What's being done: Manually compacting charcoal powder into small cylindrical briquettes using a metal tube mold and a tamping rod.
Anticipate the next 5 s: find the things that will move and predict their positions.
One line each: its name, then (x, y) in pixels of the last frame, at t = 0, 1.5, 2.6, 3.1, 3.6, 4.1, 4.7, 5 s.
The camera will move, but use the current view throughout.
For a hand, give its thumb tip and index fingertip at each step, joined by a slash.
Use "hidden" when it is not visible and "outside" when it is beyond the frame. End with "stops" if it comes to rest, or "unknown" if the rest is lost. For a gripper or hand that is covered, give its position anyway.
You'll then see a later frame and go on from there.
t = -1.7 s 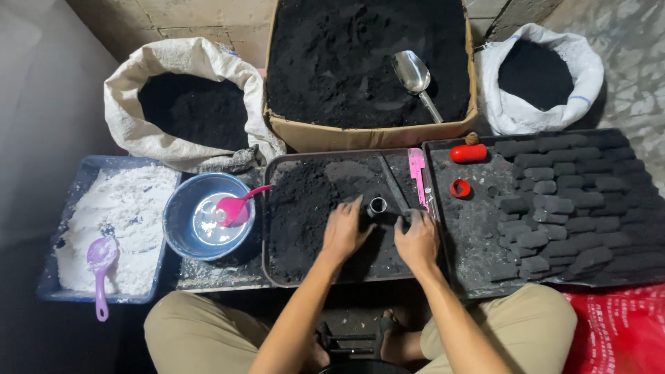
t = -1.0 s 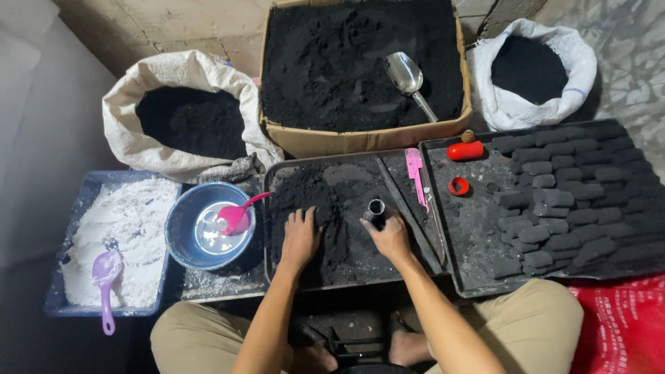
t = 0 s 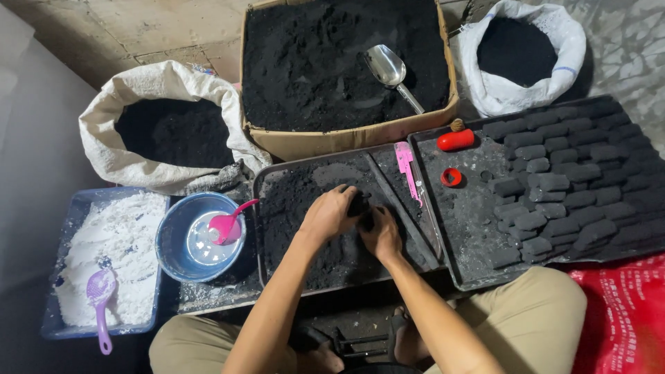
left hand: (355, 217)/(355, 194) (322, 241)/(312, 217) (346, 210)/(349, 180) (355, 209)/(360, 187) (333, 214)/(324, 195) (324, 228)/(316, 216) (336, 233)/(340, 215) (356, 236)/(358, 199)

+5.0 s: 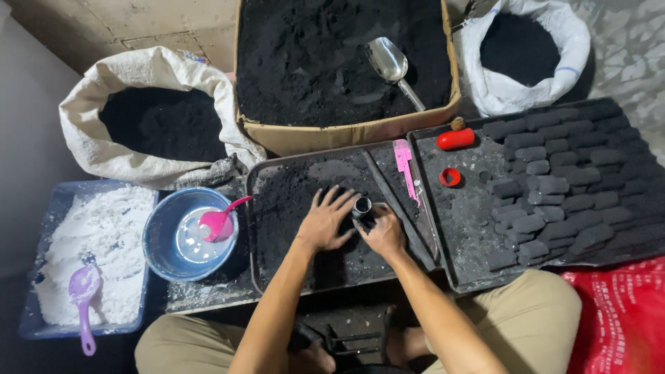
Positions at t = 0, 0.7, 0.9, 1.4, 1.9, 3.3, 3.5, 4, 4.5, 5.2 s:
metal tube mold: (363, 209) (359, 210) (360, 211) (361, 211) (363, 218) (369, 221) (375, 218) (353, 223) stops
dark tamping rod: (399, 209) (399, 209) (399, 209) (399, 209) (399, 209) (399, 209) (399, 209) (399, 209) (395, 205) (381, 216)
left hand: (353, 234)/(356, 196) (319, 231)/(310, 197) (315, 226)/(308, 211) (346, 220)/(347, 195) (361, 224)/(362, 192) (345, 232)/(348, 214) (346, 234)/(346, 227) (353, 234)/(350, 214) (353, 241)/(350, 217) (355, 238)/(346, 218)
right hand: (358, 224)/(365, 212) (357, 224)/(366, 216) (354, 225)/(363, 217) (354, 230)/(362, 216) (358, 224)/(365, 219) (359, 232)/(370, 220) (362, 228)/(374, 218) (357, 239)/(354, 222) (396, 224)/(406, 199) (384, 205)/(371, 205)

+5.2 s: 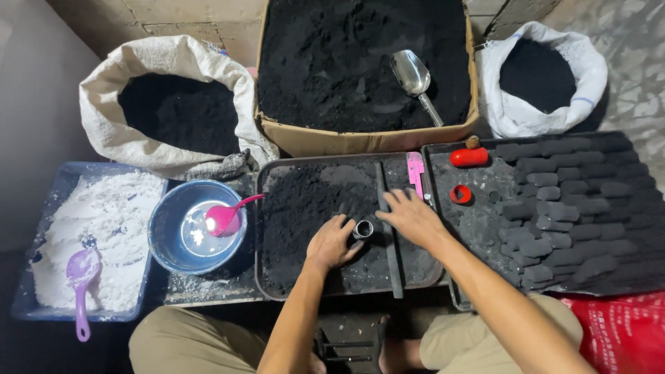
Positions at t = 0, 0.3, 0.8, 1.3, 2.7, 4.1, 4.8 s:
dark tamping rod: (389, 229) (386, 231) (407, 239) (432, 165) (391, 198) (364, 193) (360, 192)
right hand: (394, 217)/(380, 216) (388, 226)/(378, 220) (399, 213)/(401, 207) (407, 160)/(400, 172) (375, 178)/(376, 207) (376, 174)/(381, 183) (369, 168)/(371, 185)

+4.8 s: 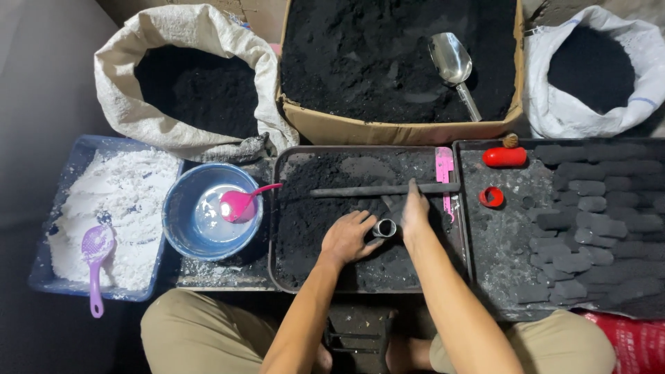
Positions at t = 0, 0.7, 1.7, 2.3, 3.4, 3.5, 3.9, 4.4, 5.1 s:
dark tamping rod: (387, 190) (467, 157) (377, 188) (375, 188) (477, 151) (490, 159) (479, 173) (467, 183) (419, 210)
right hand: (400, 166)/(399, 183) (492, 143)/(491, 142) (389, 183)/(398, 192) (354, 191)/(342, 176) (498, 111)/(466, 147) (521, 119)/(502, 150) (511, 136)/(490, 169) (489, 145)/(468, 188) (400, 187)/(402, 218)

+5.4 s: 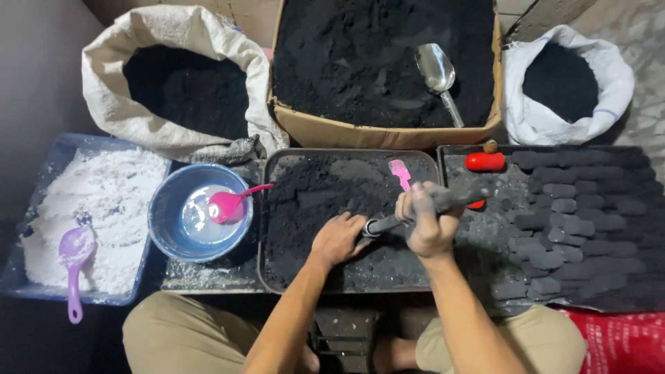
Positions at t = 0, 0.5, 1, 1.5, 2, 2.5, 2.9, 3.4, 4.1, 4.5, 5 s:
dark tamping rod: (426, 208) (417, 208) (417, 211) (404, 207) (408, 208) (409, 205) (407, 217) (415, 207) (417, 214) (416, 211) (403, 215)
left hand: (363, 247)/(363, 226) (363, 246)/(362, 226) (382, 237)/(376, 231) (380, 236)/(373, 233) (382, 233)/(376, 234) (383, 232)/(374, 234) (383, 236)/(373, 236) (381, 231)/(377, 231) stops
right hand: (413, 184)/(409, 209) (401, 186)/(400, 218) (399, 188)/(401, 220) (382, 187)/(386, 223) (391, 185)/(392, 219) (383, 191)/(393, 222) (398, 196)/(393, 228) (398, 176)/(403, 214) (412, 187)/(400, 222) (402, 186)/(397, 219) (377, 207)/(395, 234)

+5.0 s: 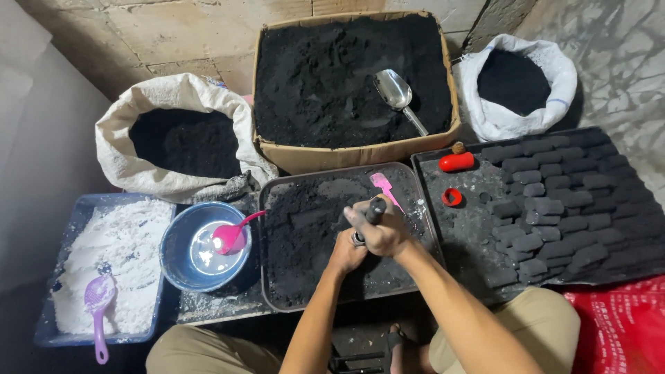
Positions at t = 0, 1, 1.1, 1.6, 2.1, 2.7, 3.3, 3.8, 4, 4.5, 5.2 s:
dark tamping rod: (371, 217) (379, 212) (374, 215) (375, 215) (376, 219) (394, 214) (377, 215) (369, 213) (374, 207) (376, 210) (370, 208)
right hand: (347, 213)/(367, 235) (358, 198)/(366, 224) (353, 201)/(358, 227) (353, 199)/(364, 225) (361, 202)/(360, 231) (378, 195)/(384, 225) (371, 197)/(367, 221) (359, 197)/(360, 222) (351, 192)/(356, 220) (353, 197)/(361, 222) (353, 189)/(356, 220)

